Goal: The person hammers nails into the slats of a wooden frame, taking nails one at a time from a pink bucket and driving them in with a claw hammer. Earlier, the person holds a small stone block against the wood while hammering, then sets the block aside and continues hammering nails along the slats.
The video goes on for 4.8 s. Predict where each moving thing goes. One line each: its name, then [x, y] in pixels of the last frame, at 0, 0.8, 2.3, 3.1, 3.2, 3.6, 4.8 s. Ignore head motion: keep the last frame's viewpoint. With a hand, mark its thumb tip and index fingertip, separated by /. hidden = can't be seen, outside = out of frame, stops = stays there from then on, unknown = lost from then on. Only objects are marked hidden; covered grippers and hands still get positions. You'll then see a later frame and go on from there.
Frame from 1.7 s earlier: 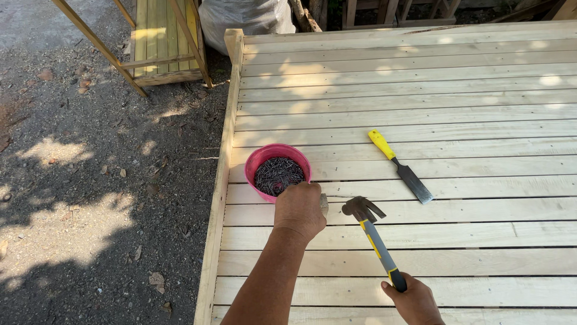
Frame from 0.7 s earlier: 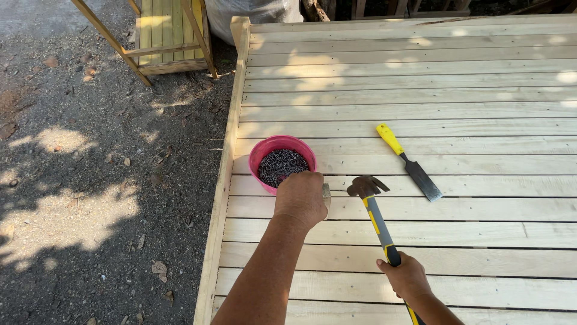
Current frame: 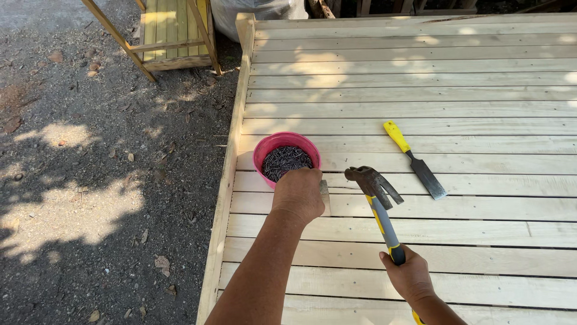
claw hammer with yellow and grey handle: [388, 230] [382, 236] [381, 224] [400, 207] [383, 226] [389, 221] [383, 229]
rectangular pale block: [325, 194] [315, 183] [319, 186] [320, 188] [320, 187] [314, 189] [316, 146]
pink bucket of nails: [287, 161] [287, 161] [287, 161] [287, 161] [287, 161] [287, 161] [276, 119]
left hand: [312, 200]/[315, 187] [302, 187]/[310, 176] [306, 193]/[312, 185] [306, 194]/[310, 187] [305, 194]/[309, 188] [299, 196]/[305, 189] [301, 151]/[308, 141]
right hand: [382, 254]/[391, 258] [382, 269]/[393, 274] [375, 246]/[387, 251] [381, 228]/[394, 242] [379, 243]/[390, 250] [378, 241]/[388, 248] [381, 260]/[391, 266]

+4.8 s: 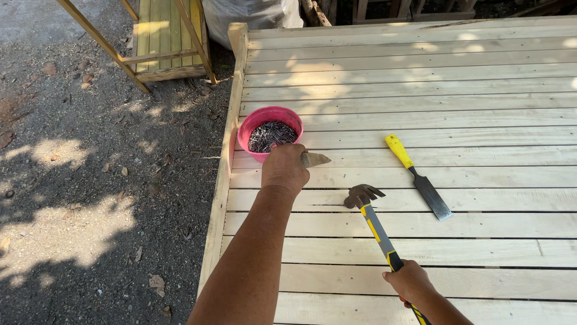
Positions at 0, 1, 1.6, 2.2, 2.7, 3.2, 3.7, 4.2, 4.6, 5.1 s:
claw hammer with yellow and grey handle: [385, 242] [388, 237] [390, 179] [392, 177] [385, 181] [384, 157] [376, 166] [378, 175] [378, 181] [380, 186]
rectangular pale block: [313, 160] [336, 144] [317, 141] [310, 147] [299, 140] [316, 139] [313, 140] [313, 144] [312, 146] [313, 148]
left hand: [297, 166]/[305, 155] [342, 153]/[333, 131] [323, 148]/[308, 130] [310, 159]/[302, 140] [304, 140]/[292, 124] [323, 138]/[315, 124] [323, 136]/[313, 123] [320, 142]/[312, 129] [318, 147]/[311, 131] [319, 153]/[313, 136]
right hand: [384, 274]/[395, 281] [385, 270]/[399, 276] [370, 205]/[388, 218] [378, 204]/[395, 218] [372, 204]/[386, 220] [369, 179]/[385, 194] [361, 190]/[382, 205] [363, 197]/[383, 212] [366, 206]/[387, 219] [368, 214]/[384, 225]

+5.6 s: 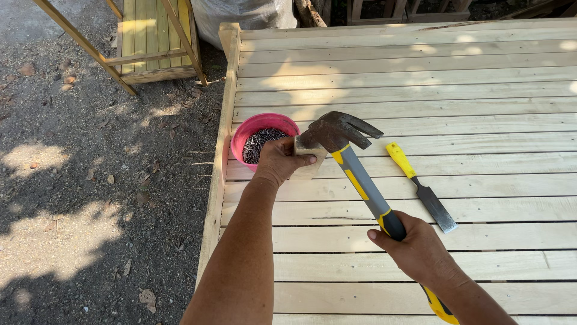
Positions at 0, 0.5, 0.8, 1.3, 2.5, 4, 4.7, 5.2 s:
claw hammer with yellow and grey handle: [377, 205] [385, 199] [374, 205] [376, 200] [403, 201] [382, 225] [376, 241] [366, 235]
rectangular pale block: [309, 157] [310, 155] [309, 158] [311, 157] [309, 157] [313, 154] [316, 156] [289, 171]
left hand: [313, 162]/[303, 145] [315, 163]/[307, 145] [316, 163]/[309, 145] [315, 162]/[308, 143] [315, 166]/[307, 147] [316, 163]/[306, 146] [322, 163]/[313, 147] [297, 179]/[290, 160]
right hand: [368, 233]/[384, 242] [376, 228]/[390, 233] [365, 230]/[381, 236] [366, 229]/[379, 235] [386, 227]/[403, 240] [378, 248]/[391, 256] [371, 257]/[380, 260] [360, 257]/[371, 263]

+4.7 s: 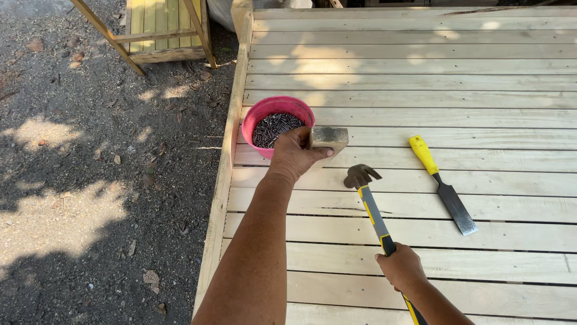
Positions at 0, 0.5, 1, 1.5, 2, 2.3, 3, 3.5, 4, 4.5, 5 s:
claw hammer with yellow and grey handle: [383, 235] [373, 228] [361, 224] [315, 221] [318, 215] [322, 208] [322, 201] [322, 208] [320, 201] [333, 249] [322, 257]
rectangular pale block: [327, 144] [298, 158] [301, 220] [290, 256] [306, 258] [297, 248] [288, 237] [292, 235] [291, 234] [302, 258] [289, 264]
left hand: [334, 152]/[324, 135] [307, 168]/[301, 147] [296, 255]/[303, 241] [291, 302]/[296, 292] [317, 307]/[315, 292] [319, 314]/[318, 272] [314, 292]/[314, 252] [316, 283]/[318, 250] [334, 283]/[314, 250] outside/[308, 295] outside/[290, 281]
right hand: [377, 251]/[387, 254] [366, 250]/[377, 257] [350, 246]/[364, 255] [312, 241]/[325, 243] [319, 237]/[332, 239] [321, 225]/[339, 232] [322, 221]/[338, 222] [323, 225]/[335, 228] [318, 223]/[333, 220] [321, 263]/[332, 269] [315, 275]/[323, 282]

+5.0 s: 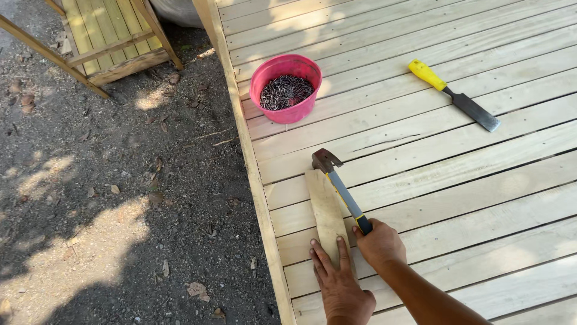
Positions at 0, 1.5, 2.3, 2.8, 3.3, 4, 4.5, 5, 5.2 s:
claw hammer with yellow and grey handle: [355, 210] [397, 227] [384, 239] [357, 212] [327, 213] [345, 234] [318, 244] [310, 224] [314, 226]
rectangular pale block: [330, 224] [317, 161] [319, 145] [379, 110] stops
left hand: [359, 295]/[335, 241] [309, 190]/[329, 172] [321, 176]/[329, 150] [307, 129]/[311, 119] [325, 136]/[343, 99] [304, 125]/[308, 122] [302, 114]/[305, 115] [310, 130]/[313, 116] [308, 138]/[317, 127]
right hand: [355, 228]/[364, 232] [390, 238]/[389, 255] [363, 241]/[364, 260] [336, 208]/[335, 226] [309, 210]/[306, 230] [325, 234]/[328, 251] [300, 247]/[305, 264] [298, 229]/[300, 242] [304, 226]/[305, 241]

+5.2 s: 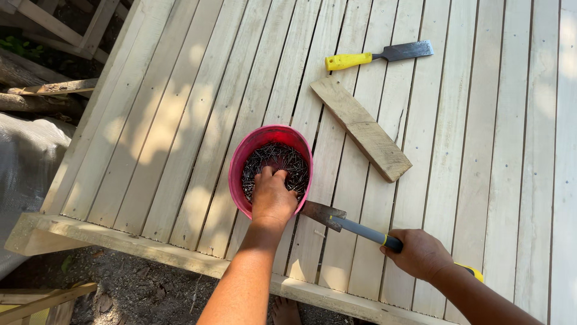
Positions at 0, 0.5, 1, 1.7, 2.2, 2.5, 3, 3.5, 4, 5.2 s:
claw hammer with yellow and grey handle: [383, 239] [382, 246] [385, 245] [384, 242] [384, 238] [384, 238] [386, 238] [393, 243] [397, 240] [373, 282]
pink bucket of nails: [270, 173] [270, 173] [270, 173] [274, 145] stops
small steel nail: hidden hidden hidden hidden hidden [282, 160] [274, 169] [249, 223] [260, 249] [262, 257]
left hand: [294, 194]/[286, 177] [291, 193]/[292, 190] [285, 193]/[291, 187] [269, 168]/[278, 160] [281, 177]/[287, 173] [285, 167]/[289, 162] [271, 171]/[278, 164] [254, 224]/[255, 222] [258, 256]/[263, 254] [259, 264]/[263, 256]
right hand: [380, 250]/[393, 256] [370, 256]/[388, 263] [371, 255]/[389, 260] [372, 255]/[386, 255] [373, 253]/[387, 250] [373, 253]/[387, 248] [375, 252]/[389, 247] [380, 254]/[395, 252] [384, 248]/[395, 252] [352, 287]/[366, 291]

